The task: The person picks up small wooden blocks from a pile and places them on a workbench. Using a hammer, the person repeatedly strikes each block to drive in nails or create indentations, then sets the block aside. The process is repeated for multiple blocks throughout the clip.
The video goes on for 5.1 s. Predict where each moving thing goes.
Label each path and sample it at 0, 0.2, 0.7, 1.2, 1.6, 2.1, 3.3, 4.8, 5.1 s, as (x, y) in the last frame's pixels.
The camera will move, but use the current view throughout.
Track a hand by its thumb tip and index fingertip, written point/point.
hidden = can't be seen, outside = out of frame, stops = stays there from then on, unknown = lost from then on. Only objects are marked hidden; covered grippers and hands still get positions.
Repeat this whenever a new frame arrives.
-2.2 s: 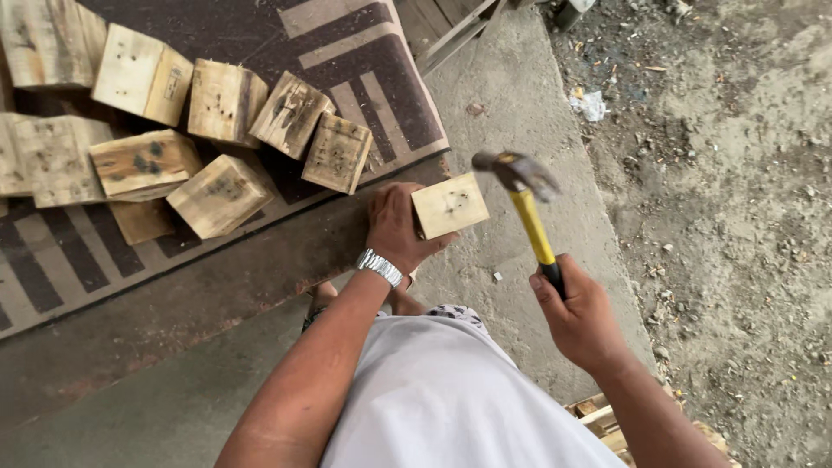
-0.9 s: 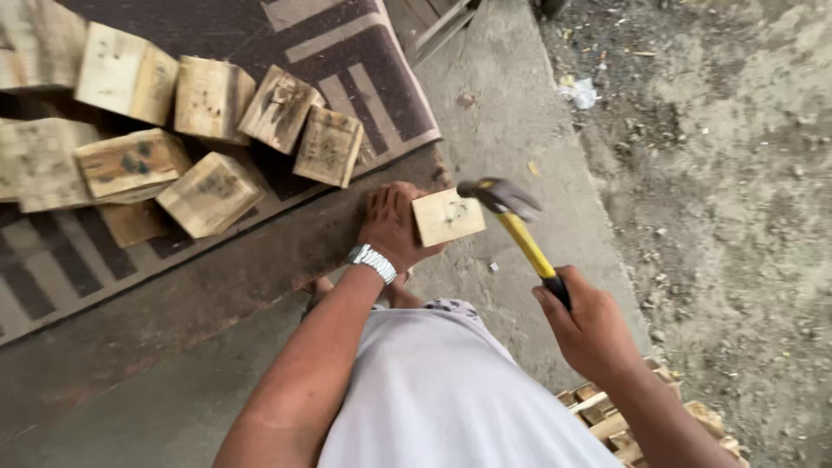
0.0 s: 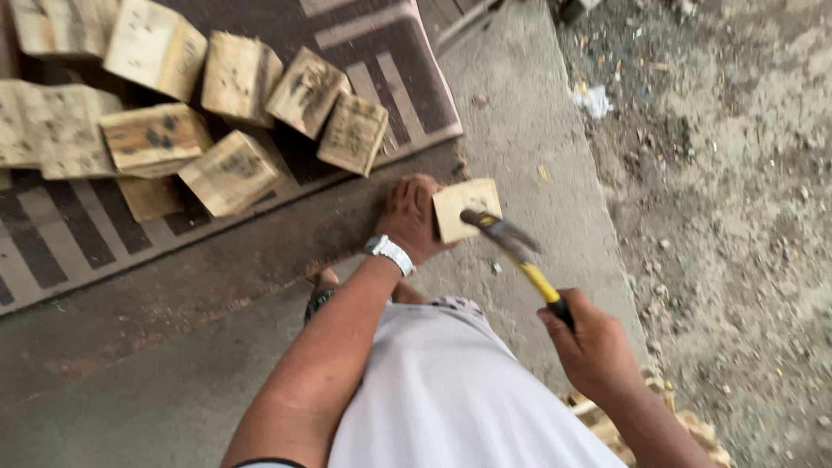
yellow-handled claw hammer: (526, 266) (615, 337) (515, 261) (521, 243) (539, 221) (507, 220) (541, 199) (720, 210) (512, 193)
pale stamped wooden block with ringed end: (467, 208) (468, 210) (466, 212) (465, 212) (435, 207) (431, 192) (457, 185) (461, 181) (461, 178)
left hand: (461, 236)/(441, 189) (456, 233)/(437, 190) (459, 231)/(439, 186) (459, 236)/(440, 186) (400, 186)/(419, 221) (426, 227)/(399, 159) (453, 223)/(428, 168) (455, 217)/(428, 161) (457, 214)/(430, 158)
right hand: (544, 315)/(555, 305) (539, 310)/(552, 305) (540, 307)/(553, 304) (536, 295)/(551, 297) (536, 281)/(541, 291) (517, 279)/(527, 277) (552, 282)/(566, 281) (585, 280)/(588, 268) (547, 254)/(556, 268)

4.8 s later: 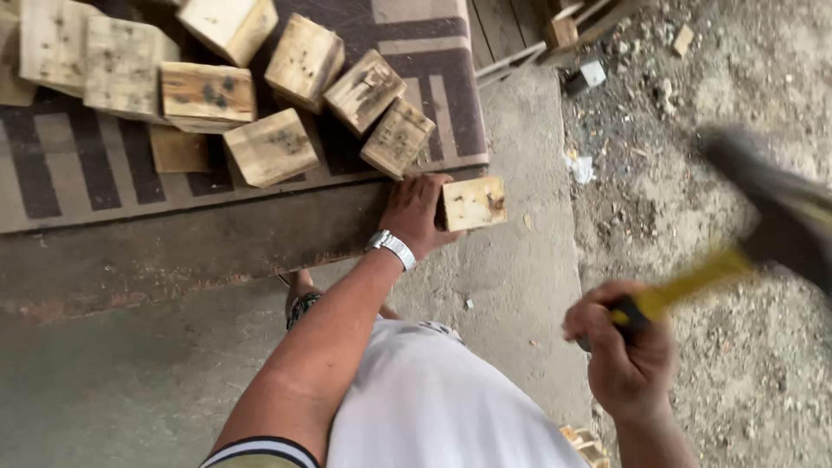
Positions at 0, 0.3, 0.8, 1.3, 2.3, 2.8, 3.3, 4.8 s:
yellow-handled claw hammer: (715, 266) (520, 224) (586, 235) (728, 333) (454, 210) (438, 201) (451, 206) (454, 254)
pale stamped wooden block with ringed end: (473, 204) (473, 202) (476, 202) (478, 203) (175, 50) (155, 25) stops
brown-grained wooden block: (10, 62) (10, 62) (10, 62) (10, 62) (10, 62) outside outside outside
pale stamped wooden block with orange grain: hidden hidden hidden hidden outside outside outside (134, 43)
left hand: (460, 236)/(447, 179) (463, 234)/(451, 176) (463, 235)/(449, 176) (461, 236)/(448, 182) (211, 98)/(115, 36) (29, 85)/outside outside (74, 68)/(109, 14)
right hand: (587, 309)/(591, 299) (542, 287)/(548, 301) (551, 294)/(556, 306) (583, 292)/(574, 296) (510, 262)/(494, 227) (475, 244)/(475, 228) (474, 250)/(472, 216) (432, 309)/(440, 295)

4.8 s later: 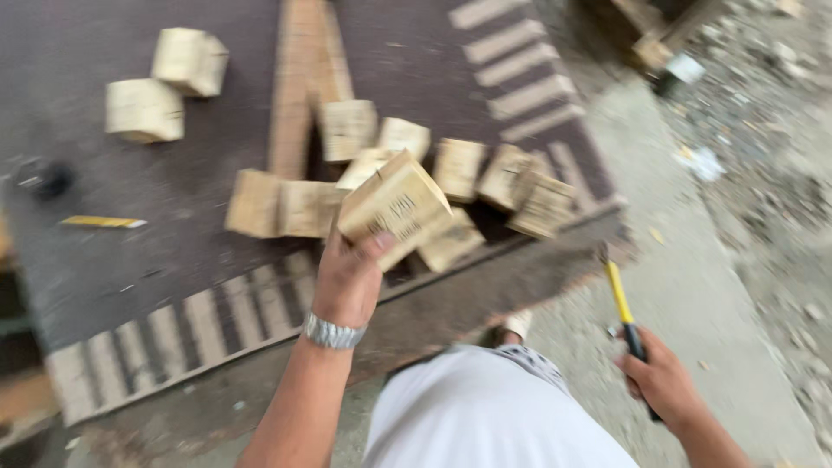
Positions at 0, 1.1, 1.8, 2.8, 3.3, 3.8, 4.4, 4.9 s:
yellow-handled claw hammer: (619, 296) (696, 335) outside (677, 303) (676, 298) (680, 297) outside outside
pale stamped wooden block with orange grain: (395, 209) (622, 290) (623, 287) (587, 259) (599, 256) stops
left hand: (384, 240)/(376, 196) (613, 317)/(609, 272) (614, 320)/(607, 273) (586, 295)/(561, 244) (601, 284)/(574, 239) stops
right hand: (613, 354)/(614, 338) (721, 394)/(735, 411) (780, 384)/(774, 387) (691, 361)/(705, 376) (694, 356)/(711, 375) (695, 353)/(714, 367) (809, 349)/(802, 368) (822, 357)/(819, 362)

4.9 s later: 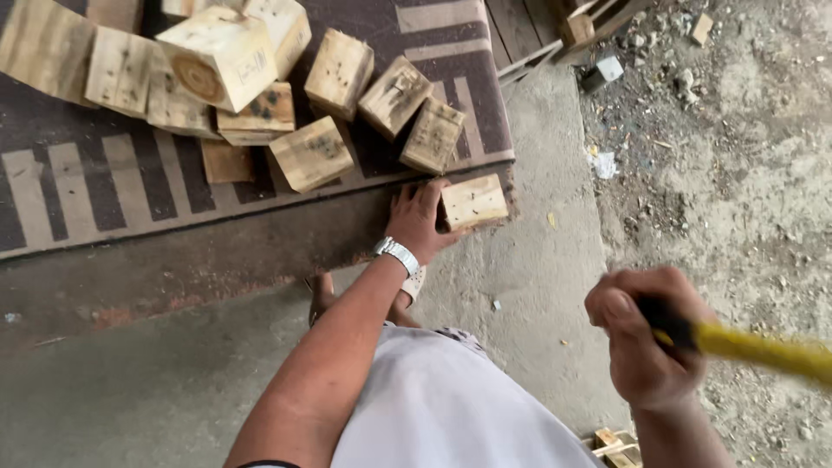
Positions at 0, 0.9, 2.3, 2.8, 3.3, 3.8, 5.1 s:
yellow-handled claw hammer: (767, 351) (479, 202) (486, 229) (459, 198) (460, 199) (442, 183) (541, 249)
pale stamped wooden block with orange grain: (473, 203) (161, 217) outside stops
greyish wooden block with nail holes: hidden outside outside outside outside outside (447, 206)
pale stamped wooden block with orange end: hidden hidden outside outside outside outside (133, 266)
left hand: (465, 234)/(448, 180) (187, 245)/(127, 216) outside unknown
right hand: (611, 299)/(609, 306) (525, 258)/(515, 222) (484, 233)/(505, 238) (453, 221)/(479, 233) (456, 226)/(480, 241) (403, 222)/(439, 222) (557, 314)/(550, 296)

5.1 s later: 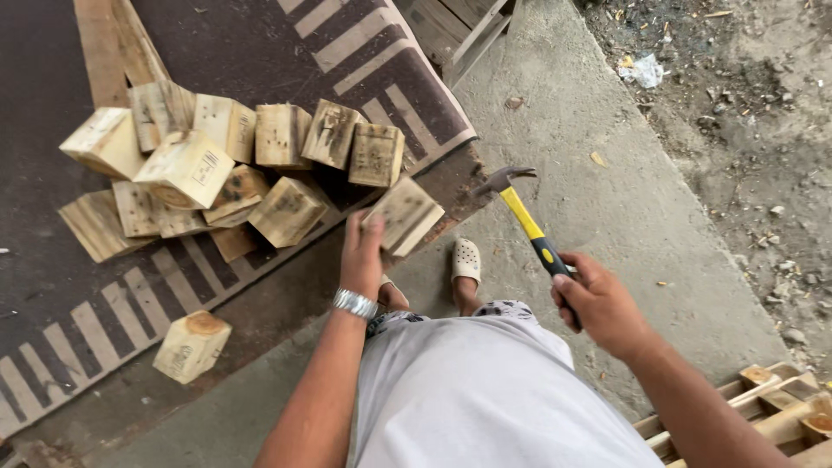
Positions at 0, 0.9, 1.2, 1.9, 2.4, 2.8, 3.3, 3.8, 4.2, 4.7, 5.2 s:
yellow-handled claw hammer: (524, 218) (732, 156) (502, 223) (750, 211) (603, 236) (643, 236) (530, 222) (519, 208) (537, 186) (506, 211) (492, 214)
greyish wooden block with nail holes: (404, 217) (444, 201) (442, 200) (446, 197) (447, 200) (448, 200) (447, 198) (451, 196) (402, 221) (216, 285) (195, 254)
left hand: (375, 217)/(380, 211) (449, 233)/(413, 195) (449, 231)/(409, 194) (453, 232)/(415, 195) (452, 233)/(414, 196) (455, 230)/(418, 195) (455, 229)/(418, 195) (459, 228)/(419, 192) (363, 234)/(409, 234) (229, 286)/(193, 311) (220, 361)/(163, 328)
right hand: (558, 279)/(553, 261) (620, 270)/(615, 281) (537, 271)/(551, 283) (563, 269)/(572, 270) (563, 264)/(570, 273) (549, 263)/(562, 269) (559, 266)/(576, 270) (547, 267)/(568, 271) (546, 260)/(556, 259) (541, 263)/(553, 261) (522, 266)/(534, 262)

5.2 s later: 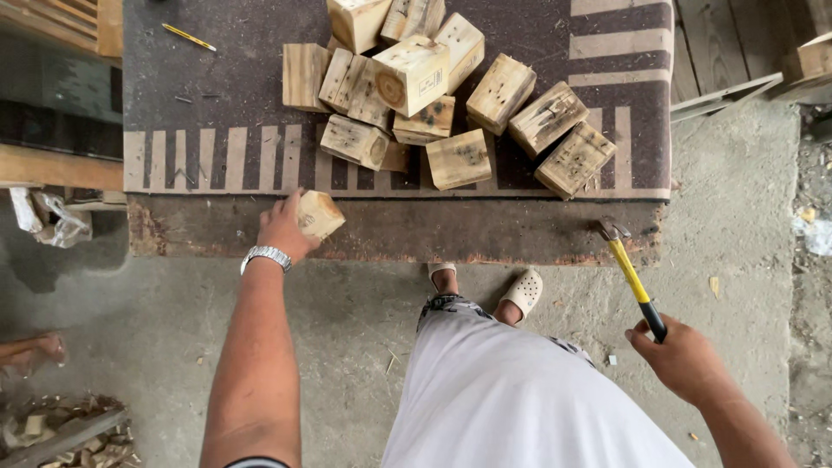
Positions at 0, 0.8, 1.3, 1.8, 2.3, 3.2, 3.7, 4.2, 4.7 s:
yellow-handled claw hammer: (629, 270) (668, 306) (666, 306) (704, 351) (718, 367) (672, 324) (733, 294) (803, 359) outside
pale stamped wooden block with orange end: (318, 214) (590, 244) (594, 254) (609, 259) (615, 261) (614, 264) (622, 269) stops
left hand: (321, 240)/(297, 185) (577, 219)/(571, 217) (579, 287)/(574, 229) (591, 293)/(586, 241) (593, 299)/(590, 245) (596, 296)/(583, 241) (595, 301)/(587, 240) (594, 306)/(589, 248) (591, 307)/(590, 247)
right hand: (629, 334)/(640, 338) (639, 374)/(638, 371) (645, 377)/(644, 375) (671, 402)/(667, 405) (704, 405)/(712, 423) (691, 398)/(705, 411) (711, 386)/(728, 393) (728, 398)/(746, 409) (712, 402)/(724, 413)

